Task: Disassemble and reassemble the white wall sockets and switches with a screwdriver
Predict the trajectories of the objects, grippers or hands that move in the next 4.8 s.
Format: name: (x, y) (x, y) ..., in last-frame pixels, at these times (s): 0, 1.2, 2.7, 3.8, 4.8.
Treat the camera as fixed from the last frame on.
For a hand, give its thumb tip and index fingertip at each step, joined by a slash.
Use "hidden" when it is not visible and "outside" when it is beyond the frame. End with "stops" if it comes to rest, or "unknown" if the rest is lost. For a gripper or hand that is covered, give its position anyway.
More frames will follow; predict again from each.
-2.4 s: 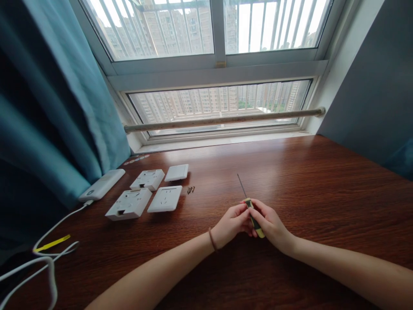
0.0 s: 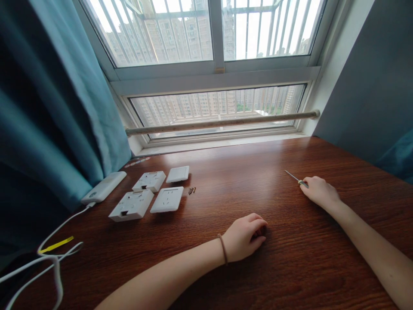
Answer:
white and gray socket module: (168, 199) (168, 199) (169, 200) (235, 199) (250, 197)
white socket cover frame: (168, 200) (168, 200) (169, 201) (235, 199) (250, 197)
left hand: (265, 241)/(271, 229) (265, 241)/(271, 231) (157, 202)/(155, 197) (227, 199)/(224, 199) (247, 198)/(240, 194)
right hand: (302, 183)/(304, 186) (299, 185)/(303, 186) (180, 207)/(185, 192) (244, 198)/(240, 196) (256, 197)/(254, 192)

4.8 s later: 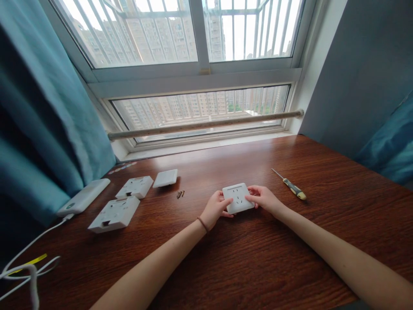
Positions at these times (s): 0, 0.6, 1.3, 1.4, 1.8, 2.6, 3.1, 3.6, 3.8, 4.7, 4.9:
yellow and black screwdriver: (290, 185) (283, 178) (277, 198) (277, 200) (278, 201) (276, 210) (275, 213) (277, 210) (277, 210) (274, 195) (276, 194)
right hand: (244, 197)/(242, 192) (281, 182)/(285, 178) (281, 201)/(272, 200) (280, 203)/(271, 202) (278, 203)/(271, 203) (272, 213)/(273, 218) (271, 216)/(273, 222) (273, 212)/(276, 218) (274, 212)/(276, 218) (276, 196)/(269, 196) (278, 195)/(272, 197)

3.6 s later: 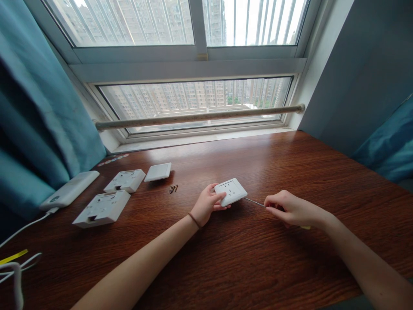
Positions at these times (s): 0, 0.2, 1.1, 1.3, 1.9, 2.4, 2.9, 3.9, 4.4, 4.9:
yellow and black screwdriver: (272, 208) (273, 208) (270, 192) (272, 191) (271, 194) (271, 195) (281, 180) (283, 190) stops
white and gray socket module: (230, 192) (231, 192) (236, 200) stops
white socket cover frame: (230, 192) (231, 192) (236, 200) (236, 200) (232, 204) (232, 209) (229, 206) (218, 200) (280, 148) (292, 163)
left hand: (228, 193)/(222, 186) (227, 193)/(222, 186) (233, 202)/(228, 185) (232, 201)/(228, 186) (235, 201)/(228, 188) (230, 196)/(229, 191) (228, 193)/(228, 189) (215, 188)/(213, 190) (234, 209)/(225, 181) (236, 211)/(230, 185)
right hand: (269, 210)/(271, 216) (269, 210)/(271, 215) (272, 193)/(265, 193) (274, 193)/(268, 193) (271, 194)/(265, 196) (271, 195)/(264, 196) (281, 179)/(282, 183) (228, 200)/(226, 202) (292, 150)/(289, 150) (302, 160)/(302, 160)

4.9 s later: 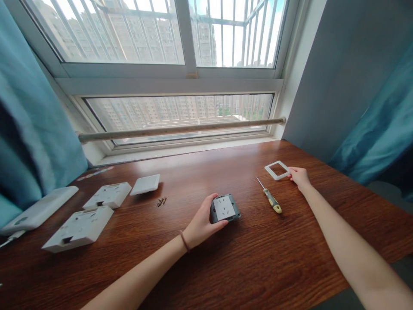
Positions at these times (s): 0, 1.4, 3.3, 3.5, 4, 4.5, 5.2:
white and gray socket module: (225, 208) (227, 209) (237, 189) (235, 190) (237, 187) (237, 192) (235, 201)
white square mounting box: (79, 229) (79, 229) (90, 212) (173, 209) (220, 206) (222, 211) (223, 217)
left hand: (225, 221)/(219, 195) (226, 225)/(220, 196) (84, 214)/(79, 201) (154, 206)/(182, 197) (208, 204)/(203, 190) (223, 232)/(211, 195) (226, 238)/(218, 203)
right hand: (286, 168)/(287, 167) (284, 166)/(287, 165) (239, 203)/(236, 180) (246, 199)/(232, 186) (245, 193)/(234, 187) (244, 198)/(235, 187) (239, 211)/(233, 188)

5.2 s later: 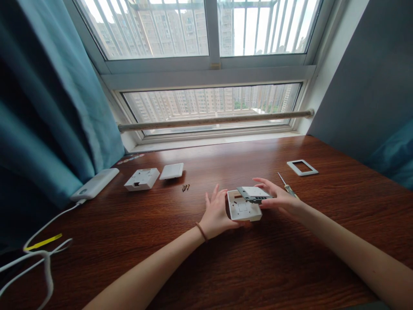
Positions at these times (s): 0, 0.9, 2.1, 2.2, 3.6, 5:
yellow and black screwdriver: (288, 189) (288, 189) (288, 189) (288, 189) (288, 189) (279, 179)
white and gray socket module: (254, 194) (248, 201) (244, 202) (244, 202) (247, 204) (247, 205)
white square mounting box: (243, 207) (245, 208) (244, 210) (244, 211) (247, 213) (248, 214)
left hand: (246, 226)/(238, 193) (242, 222)/(236, 189) (240, 221)/(235, 191) (240, 221)/(235, 191) (242, 228)/(237, 191) (183, 188)/(180, 189)
right hand: (261, 202)/(254, 180) (253, 220)/(251, 183) (255, 218)/(250, 181) (255, 218)/(250, 181) (264, 217)/(252, 180) (276, 173)/(283, 173)

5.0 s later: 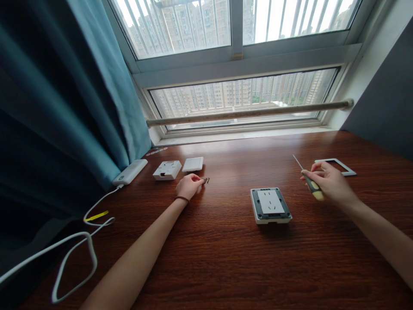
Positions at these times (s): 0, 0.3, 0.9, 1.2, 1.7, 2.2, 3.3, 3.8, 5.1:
yellow and black screwdriver: (308, 178) (304, 174) (314, 153) (297, 155) (288, 167) (291, 170) (287, 174) (283, 177) (277, 175)
small dark screw: (203, 181) (200, 182) (230, 178) (255, 178) (257, 190) (259, 194) (259, 198) (259, 199) hidden
left hand: (203, 180)/(200, 181) (201, 181)/(198, 182) (229, 180)/(228, 180) (255, 183)/(256, 179) (257, 194)/(259, 194) (261, 197)/(261, 197) (261, 201)/(261, 200) (261, 202)/(261, 202) (266, 226)/(263, 189)
right hand: (304, 171)/(312, 172) (308, 168)/(308, 167) (319, 150)/(310, 149) (304, 142)/(296, 153) (286, 159)/(287, 165) (283, 165)/(285, 170) (277, 172)/(282, 175) (272, 186)/(277, 184) (275, 183)/(275, 176)

